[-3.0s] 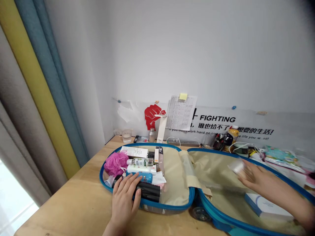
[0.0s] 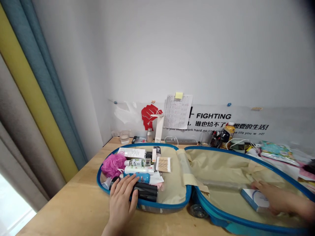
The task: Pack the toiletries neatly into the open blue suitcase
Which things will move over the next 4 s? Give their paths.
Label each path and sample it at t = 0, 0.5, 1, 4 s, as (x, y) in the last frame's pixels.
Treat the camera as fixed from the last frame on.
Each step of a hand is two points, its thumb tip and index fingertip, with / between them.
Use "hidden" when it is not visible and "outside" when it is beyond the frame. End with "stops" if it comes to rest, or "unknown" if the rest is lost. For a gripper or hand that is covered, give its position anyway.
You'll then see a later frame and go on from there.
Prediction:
white and blue box: hidden (233, 171) (160, 172) (110, 163)
open blue suitcase: (209, 185) (209, 185) (209, 185) (159, 182)
left hand: (134, 188)/(139, 178) (134, 188)/(139, 178) (133, 188)/(139, 178) (101, 173)/(104, 169)

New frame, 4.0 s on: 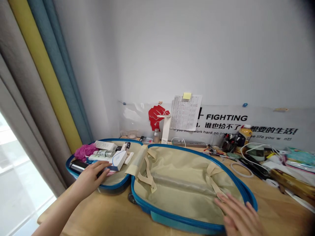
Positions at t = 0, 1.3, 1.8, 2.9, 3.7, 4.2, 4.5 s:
white and blue box: (117, 160) (193, 199) (213, 203) (208, 202) stops
long white carton: (105, 146) (105, 146) (105, 146) (105, 146) (111, 146) (126, 129) (171, 152)
left hand: (109, 169)/(112, 166) (193, 208)/(188, 181) (211, 218)/(207, 194) (126, 144)/(126, 139) (109, 148)/(109, 144) (121, 133)/(123, 125) (155, 159)/(164, 142)
right hand: (222, 217)/(213, 200) (242, 217)/(230, 197) stops

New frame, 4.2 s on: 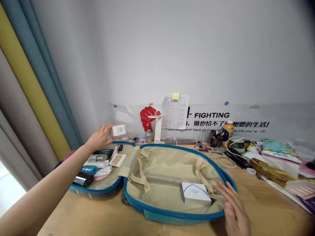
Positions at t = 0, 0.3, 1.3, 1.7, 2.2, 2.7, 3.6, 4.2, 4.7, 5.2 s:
long white carton: (116, 131) (158, 150) (170, 186) (172, 186) (170, 186) (169, 186) (166, 183) stops
black cylindrical bottle: (83, 180) (83, 180) (83, 180) (83, 180) (83, 180) (83, 180) (83, 180) (85, 181) (100, 182) (152, 185)
left hand: (112, 135)/(113, 127) (146, 159)/(154, 141) (163, 193)/(174, 178) (166, 194)/(173, 180) (158, 196)/(162, 179) (159, 196)/(165, 172) (71, 184)/(93, 169) (73, 186)/(95, 174) unknown

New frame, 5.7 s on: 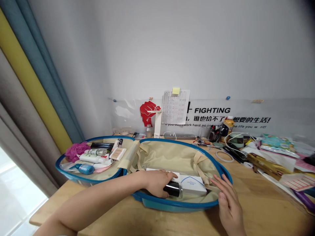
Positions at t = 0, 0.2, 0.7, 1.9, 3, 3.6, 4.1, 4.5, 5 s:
black cylindrical bottle: (165, 187) (168, 192) (169, 192) (170, 195) hidden hidden (161, 191) stops
left hand: (168, 199)/(177, 177) (170, 202)/(179, 185) (169, 198)/(175, 183) (173, 202)/(186, 194) (191, 199)/(182, 181) (192, 206)/(188, 181) (176, 196)/(173, 179) (140, 151)/(141, 149) (102, 154)/(102, 149)

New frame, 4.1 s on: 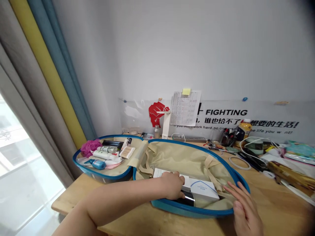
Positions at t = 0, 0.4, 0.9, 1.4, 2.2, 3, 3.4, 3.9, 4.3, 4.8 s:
small clear bottle: (108, 149) (108, 149) (112, 150) (114, 148) (166, 153) (167, 164) (168, 165) (168, 166) (163, 165) (163, 165)
left hand: (185, 199)/(182, 182) (150, 151)/(150, 149) (112, 152)/(113, 147) (115, 149)/(115, 146) (164, 157)/(169, 149) (168, 169)/(169, 163) (169, 169)/(170, 164) (169, 166)/(169, 163) (160, 149)/(161, 146) (123, 159)/(130, 146)

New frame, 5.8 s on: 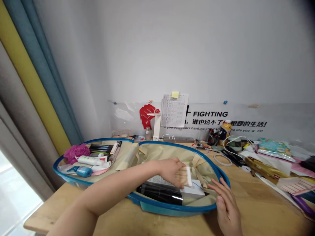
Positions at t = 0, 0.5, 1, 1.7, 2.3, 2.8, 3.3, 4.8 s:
pack of cotton swabs: (184, 176) (195, 187) (197, 191) (195, 191) (193, 190) stops
slim white bottle: (91, 161) (91, 161) (91, 161) (91, 161) (91, 161) (91, 161) (96, 160) (157, 158)
left hand: (183, 191)/(185, 167) (196, 202)/(190, 178) (200, 207)/(195, 182) (195, 209)/(195, 181) (175, 158)/(176, 155) unknown

